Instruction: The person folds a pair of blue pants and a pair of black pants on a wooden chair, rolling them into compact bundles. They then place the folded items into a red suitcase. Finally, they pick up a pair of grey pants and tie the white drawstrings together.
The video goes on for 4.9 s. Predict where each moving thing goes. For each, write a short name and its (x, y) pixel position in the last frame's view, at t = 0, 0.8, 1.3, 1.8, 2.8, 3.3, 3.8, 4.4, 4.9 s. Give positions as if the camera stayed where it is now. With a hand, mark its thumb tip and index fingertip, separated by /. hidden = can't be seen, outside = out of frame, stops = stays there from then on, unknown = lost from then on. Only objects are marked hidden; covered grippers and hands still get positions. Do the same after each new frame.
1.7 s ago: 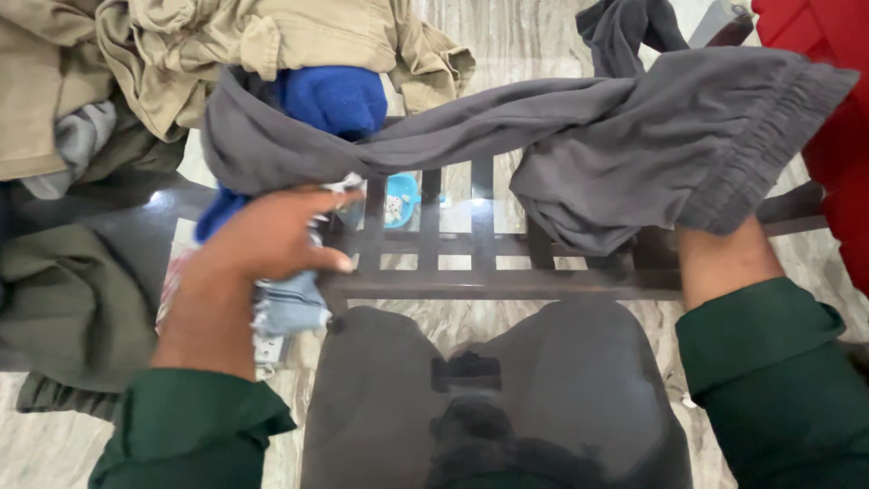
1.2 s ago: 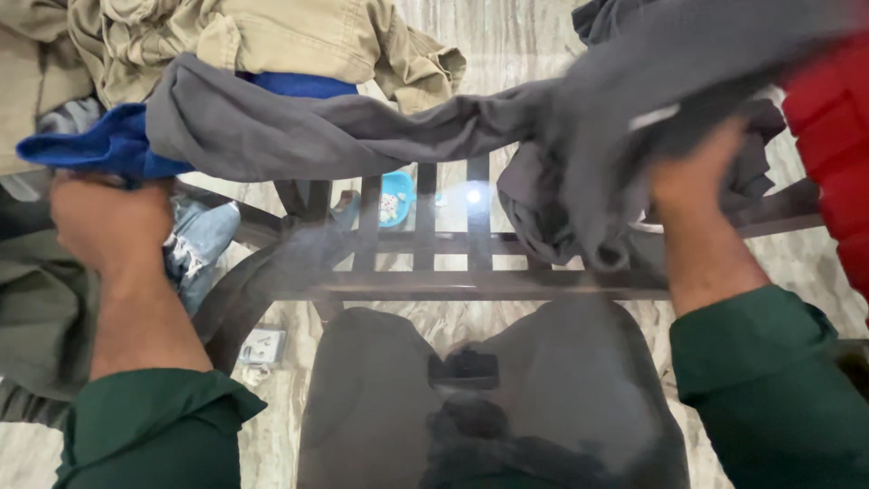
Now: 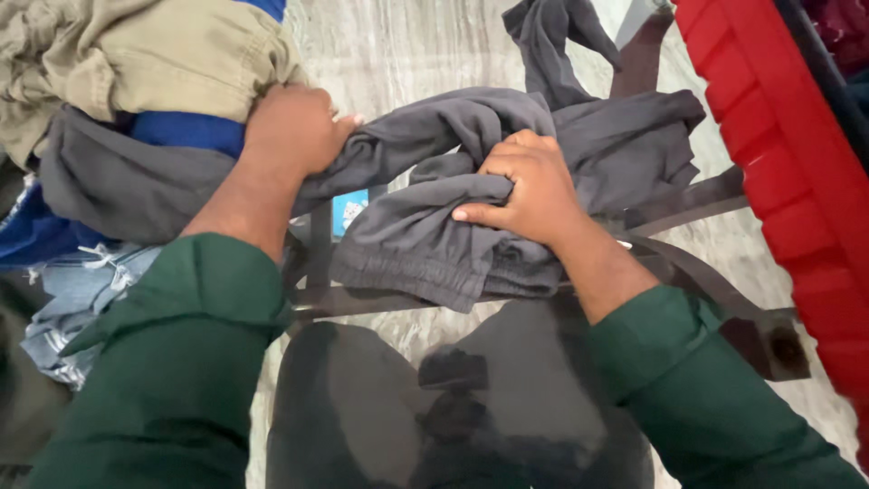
grey drawstring pants: (455, 190) (477, 169) (470, 179) (491, 164) (452, 152) (389, 152) (407, 155) stops
khaki pants: (176, 65) (70, 144) (70, 144) (70, 144) (70, 144) (70, 144) (38, 133) (100, 144) (100, 144)
left hand: (358, 118)/(320, 111) (260, 281)/(269, 233) (319, 380)/(334, 314) unknown
right hand: (457, 220)/(483, 187) (510, 171)/(538, 145) (506, 171)/(533, 148) (512, 152)/(534, 136) (477, 194)/(491, 104) (464, 231)/(494, 175) (548, 183)/(522, 151) (452, 261)/(450, 226) (454, 231)/(450, 204)

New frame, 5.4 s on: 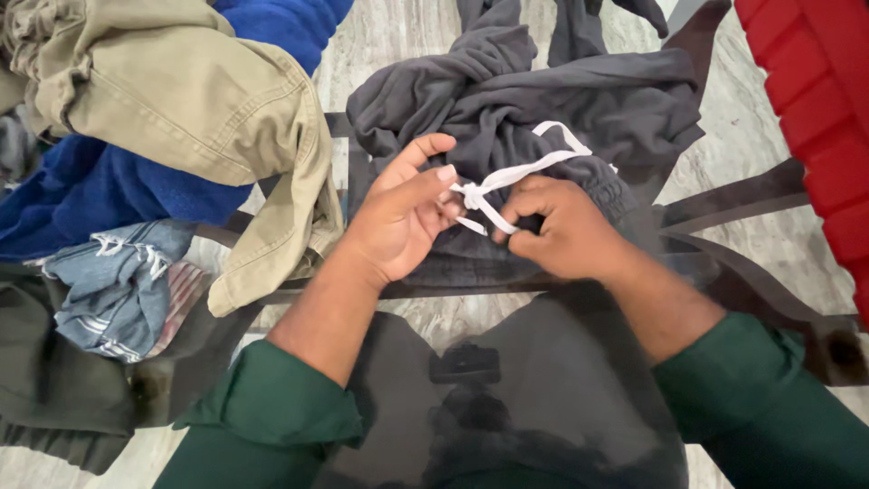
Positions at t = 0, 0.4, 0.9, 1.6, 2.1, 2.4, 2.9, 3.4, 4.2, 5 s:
left hand: (449, 180)/(451, 148) (474, 187)/(476, 189) (335, 135)/(361, 149) (481, 201)/(516, 167) (496, 210)/(497, 148) (506, 222)/(486, 143) (482, 184)/(469, 138) (419, 150)/(403, 99) (440, 156)/(435, 108) (448, 164)/(455, 137)
right hand: (519, 239)/(507, 229) (618, 158)/(615, 171) (702, 95)/(676, 74) (576, 157)/(536, 159) (513, 189)/(514, 188) (514, 198)/(500, 206) (542, 163)/(531, 166) (525, 185)/(519, 179) (517, 200)/(510, 172) (532, 196)/(530, 182)

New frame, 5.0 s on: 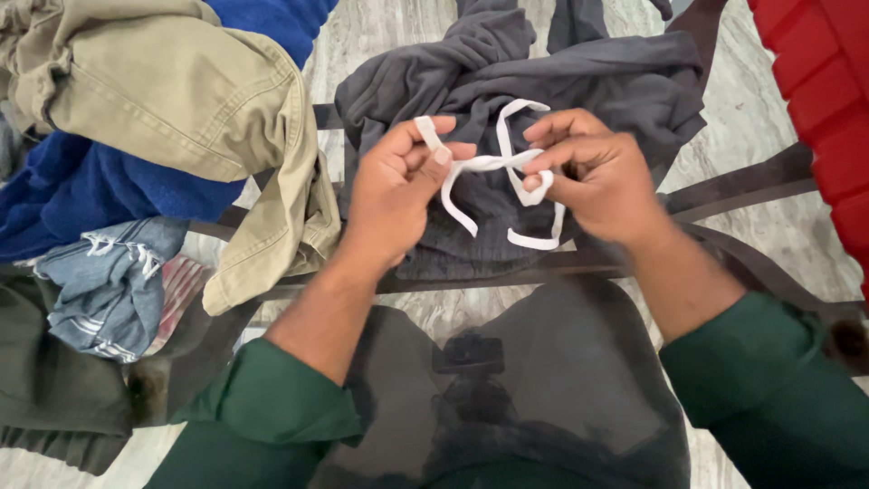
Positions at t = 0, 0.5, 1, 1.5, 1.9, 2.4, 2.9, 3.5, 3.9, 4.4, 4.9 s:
left hand: (443, 152)/(449, 124) (371, 151)/(393, 127) (360, 177)/(377, 154) (442, 145)/(452, 116) (491, 186)/(499, 184) (436, 206)/(440, 182) (460, 195)/(425, 206) (507, 190)/(514, 173) (499, 197)/(513, 185) (496, 197)/(499, 180) (491, 197)/(497, 182)
right hand: (530, 184)/(528, 170) (645, 196)/(632, 191) (636, 206)/(628, 204) (616, 169)/(600, 178) (532, 159)/(541, 154) (533, 164)/(542, 164) (536, 169)/(547, 170) (534, 166)/(540, 160) (524, 170)/(526, 163) (516, 176)/(498, 162) (511, 200)/(502, 185)

